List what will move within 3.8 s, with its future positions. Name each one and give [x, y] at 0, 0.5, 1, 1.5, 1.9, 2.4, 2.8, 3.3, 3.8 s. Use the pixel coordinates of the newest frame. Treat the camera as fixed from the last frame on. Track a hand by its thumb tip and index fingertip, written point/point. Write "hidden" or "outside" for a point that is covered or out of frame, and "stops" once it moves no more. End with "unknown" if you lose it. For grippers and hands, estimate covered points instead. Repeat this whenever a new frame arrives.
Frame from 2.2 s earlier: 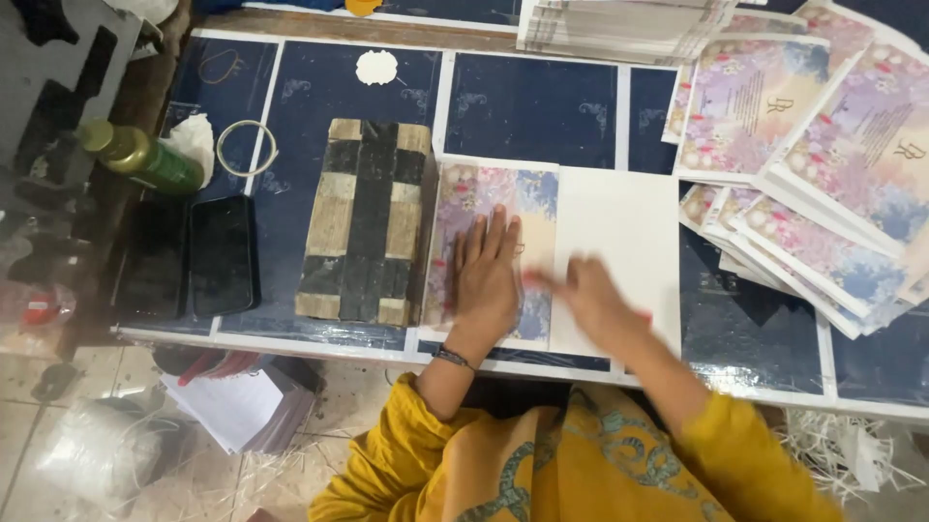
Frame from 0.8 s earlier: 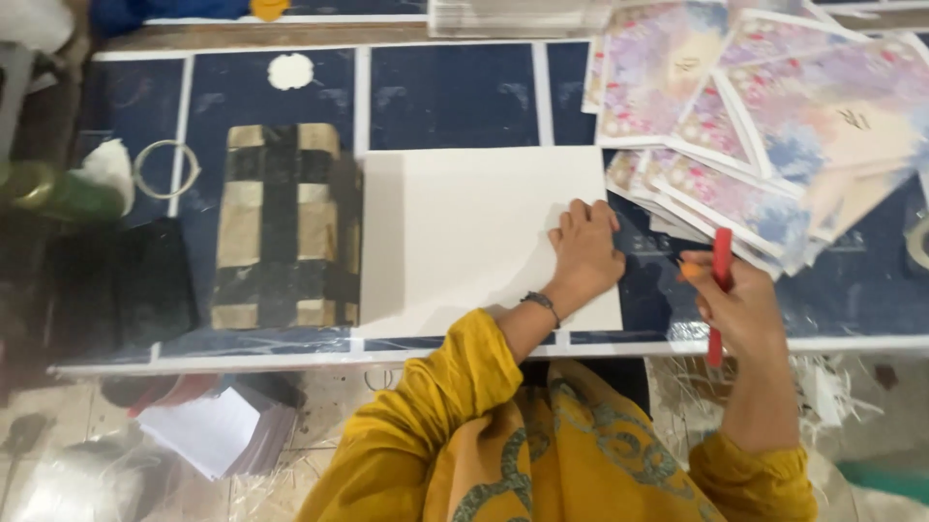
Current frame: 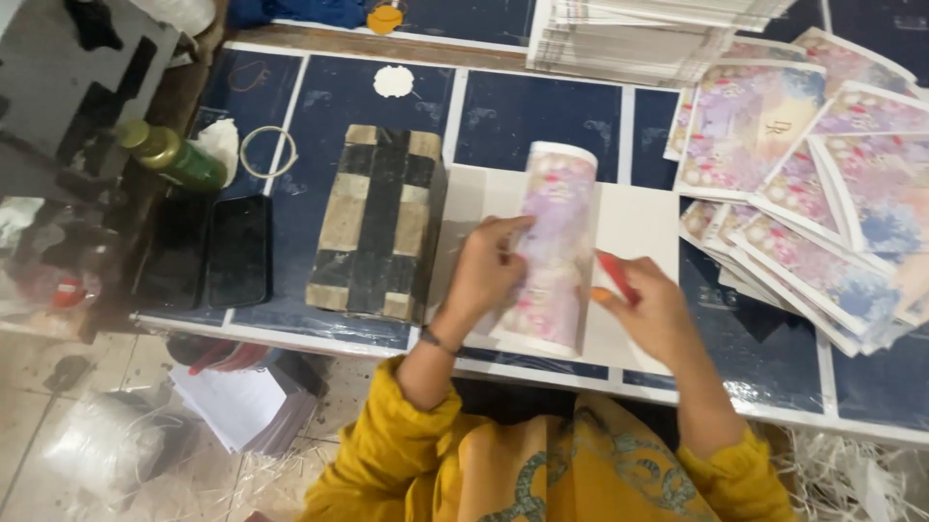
red creasing tool: [624, 284] [559, 285] [553, 283] [584, 335] [579, 207] [587, 325] [811, 313] [909, 368] [805, 336]
floral invitation card: [549, 249] [505, 260] [500, 260] [505, 261] [494, 259] [490, 261] [729, 203] [892, 233] [892, 233]
floral invitation card: [639, 254] [639, 254] [639, 254] [639, 254] [639, 254] [639, 254] [639, 254] [580, 275] [560, 275]
left hand: [512, 263]/[533, 220] [496, 280]/[507, 237] [520, 268]/[514, 229] [517, 278]/[528, 235] [510, 275]/[514, 229] [504, 272]/[510, 241] [601, 263]/[607, 256] [677, 298]/[679, 280] [653, 287]/[671, 258]
right hand: [592, 291]/[603, 261] [513, 287]/[520, 241] [529, 290]/[528, 242] [562, 337]/[529, 318] [558, 196]/[537, 181] [547, 322]/[559, 299] [779, 288]/[782, 300] [886, 326]/[887, 316] [777, 311]/[768, 291]

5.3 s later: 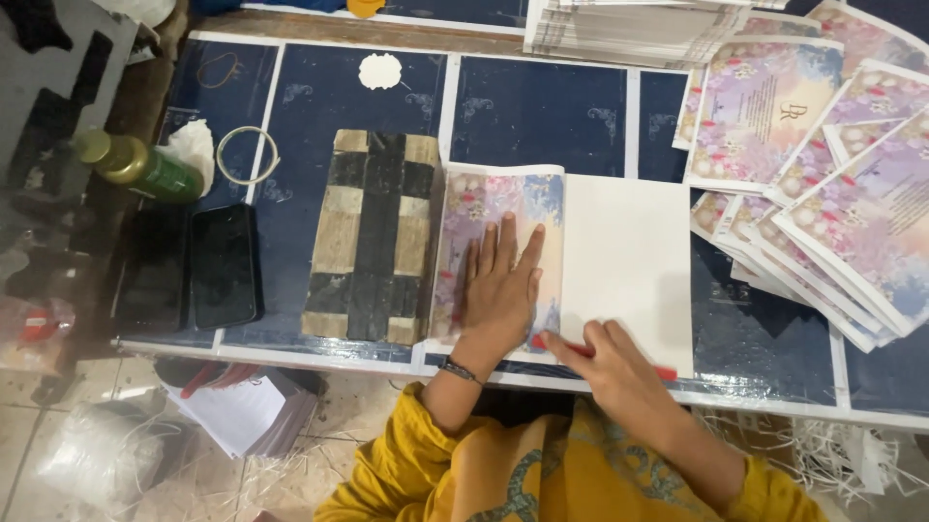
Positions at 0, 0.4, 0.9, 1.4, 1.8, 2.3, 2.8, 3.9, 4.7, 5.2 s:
red creasing tool: [604, 357] [599, 200] [610, 339] [855, 307] [881, 365] [820, 351] [557, 287] [599, 352] [592, 389] [703, 327]
floral invitation card: [498, 261] [499, 258] [491, 257] [776, 173] [756, 97] stops
floral invitation card: [627, 268] [627, 268] [627, 268] [627, 268] [598, 284] [587, 282] [507, 272] [498, 260] [497, 261] [619, 227]
left hand: [538, 271]/[539, 228] [530, 269]/[534, 231] [514, 277]/[521, 234] [622, 262]/[622, 246] [691, 295]/[691, 279] [666, 276]/[685, 248] [478, 247]/[452, 233] [533, 272]/[538, 231] [520, 276]/[526, 230] [566, 261]/[568, 242]
right hand: [611, 360]/[543, 334] [580, 189]/[557, 169] [577, 342]/[593, 335] [812, 283]/[824, 295] [845, 330]/[855, 320] [796, 317]/[789, 305] [512, 299]/[535, 244] [578, 358]/[542, 331] [560, 340]/[580, 333] [665, 307]/[680, 319]

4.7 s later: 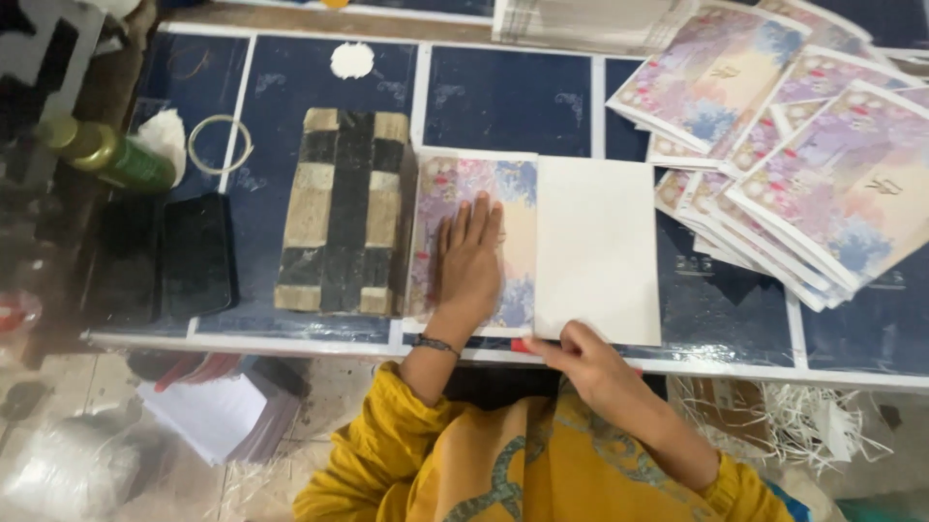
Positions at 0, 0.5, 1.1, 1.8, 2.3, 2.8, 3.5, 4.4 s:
red creasing tool: [566, 357] [666, 291] [877, 325] [523, 248] [527, 265] [566, 297] [572, 191] [538, 314]
floral invitation card: [473, 244] [594, 206] [698, 79] stops
floral invitation card: [597, 249] [597, 249] [530, 245] [485, 235] [470, 244] stops
left hand: [495, 254]/[499, 209] [537, 234]/[538, 216] [662, 268]/[654, 250] [449, 257]/[445, 217] [477, 243]/[479, 205] [511, 246]/[508, 204] [500, 244]/[500, 202] [484, 239]/[481, 205]
right hand: [533, 310]/[553, 305] [631, 273]/[645, 285] [842, 280]/[836, 282] [484, 258]/[504, 208] [481, 266]/[487, 218] [559, 307]/[551, 260] [542, 180]/[522, 166] [510, 290]/[520, 300]

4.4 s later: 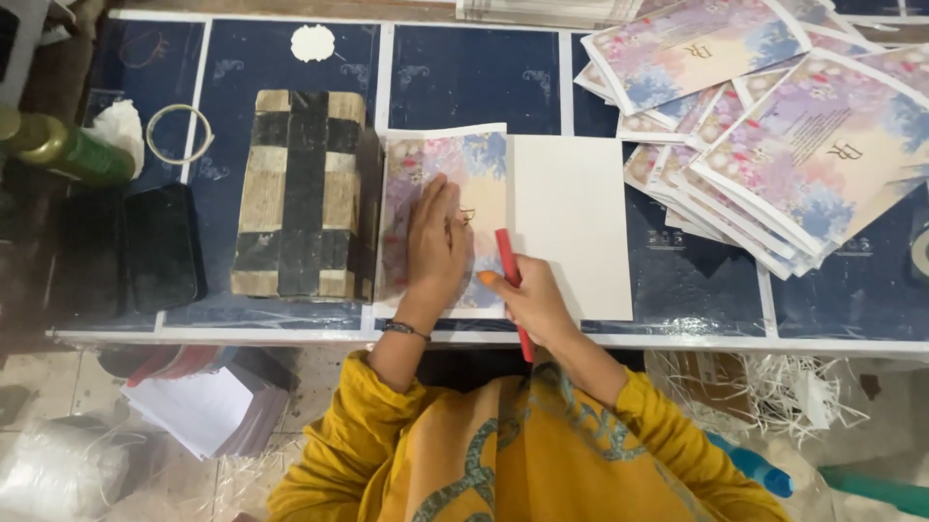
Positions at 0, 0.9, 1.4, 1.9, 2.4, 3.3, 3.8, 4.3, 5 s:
red creasing tool: [514, 294] [826, 286] [503, 237] [498, 251] [554, 283] [544, 308] [522, 285] [892, 271] [709, 263]
floral invitation card: [444, 222] [751, 87] stops
floral invitation card: [569, 225] [506, 228] [452, 219] [433, 225] [440, 226] [442, 222] [445, 222] [782, 144] [782, 144]
floral invitation card: hidden hidden [566, 223] [566, 223] [566, 223] [566, 223] [566, 223] [501, 229] [492, 232]
left hand: [457, 220]/[453, 187] [632, 239]/[624, 213] [414, 237]/[420, 203] [439, 230]/[448, 196] [479, 228]/[480, 189] [463, 237]/[465, 190] [454, 222]/[452, 194] [636, 251]/[619, 239] [587, 247]/[603, 207]
right hand: [485, 271]/[497, 281] [796, 242]/[798, 231] [466, 246]/[480, 196] [449, 256]/[448, 207] [519, 278]/[508, 265] [510, 310]/[481, 288] [493, 265]/[501, 271] [866, 228]/[861, 230] [675, 235]/[669, 232]

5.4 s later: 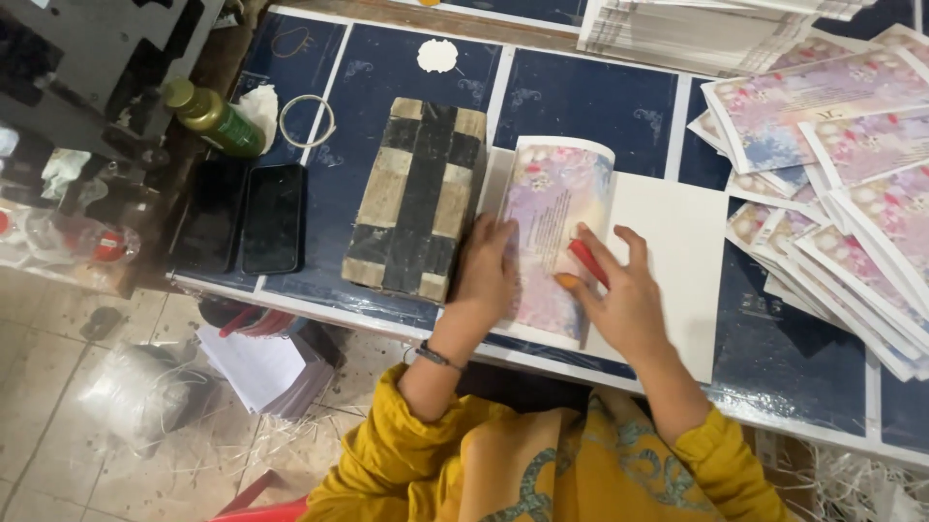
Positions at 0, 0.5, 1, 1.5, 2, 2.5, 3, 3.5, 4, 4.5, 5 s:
red creasing tool: [598, 273] [590, 285] [631, 311] [639, 196] [622, 355] [779, 334] outside [745, 300] [588, 280] [596, 274] [653, 294]
floral invitation card: [555, 242] [535, 248] [533, 251] [527, 251] [526, 247] [685, 211] [877, 223] stops
floral invitation card: [671, 273] [671, 273] [671, 273] [671, 273] [671, 273] [671, 273] [605, 262] [579, 263] [526, 244] stops
left hand: [507, 261]/[513, 225] [533, 249]/[554, 218] [576, 256]/[578, 217] [564, 252]/[573, 216] [551, 259]/[560, 216] [605, 247]/[612, 248] [724, 298]/[721, 286] [631, 267]/[662, 233] [517, 264]/[526, 223] [561, 247]/[561, 210] [571, 252]/[576, 215]
right hand: [557, 278]/[579, 229] [545, 284]/[553, 236] [617, 315]/[597, 277] [628, 182]/[594, 159] [604, 354]/[582, 322] [739, 301]/[751, 314] outside [710, 298]/[714, 285] [528, 270]/[549, 225] [571, 272]/[576, 226] [611, 287]/[608, 260]

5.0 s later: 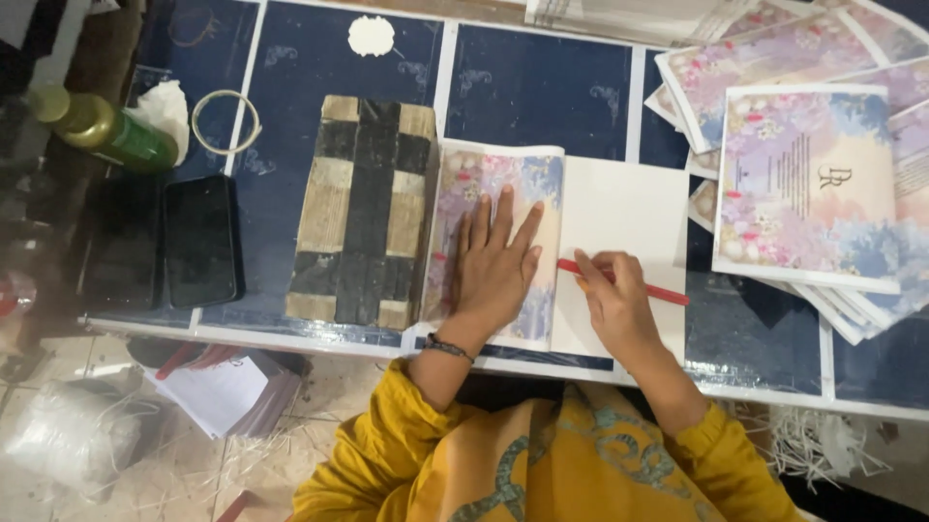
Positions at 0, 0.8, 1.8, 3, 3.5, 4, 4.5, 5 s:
red creasing tool: [623, 283] [603, 282] [583, 320] [796, 208] [850, 277] [704, 274] [564, 280] [563, 281]
floral invitation card: [493, 246] [498, 243] [496, 242] [898, 156] stops
floral invitation card: [624, 239] [624, 239] [624, 239] [557, 247] [555, 249] [562, 247] [504, 246] [498, 246]
left hand: [538, 249]/[540, 208] [526, 251]/[531, 208] [509, 247]/[515, 212] [695, 285]/[693, 257] [700, 282]/[690, 254] [591, 262]/[613, 220] [485, 258]/[485, 213] [492, 226]/[506, 203]
right hand: [581, 279]/[575, 252] [577, 275]/[552, 250] [545, 303]/[558, 284] [766, 218]/[781, 209] [806, 243]/[806, 225] [670, 276]/[674, 249] [504, 275]/[513, 223] [503, 279]/[506, 225]

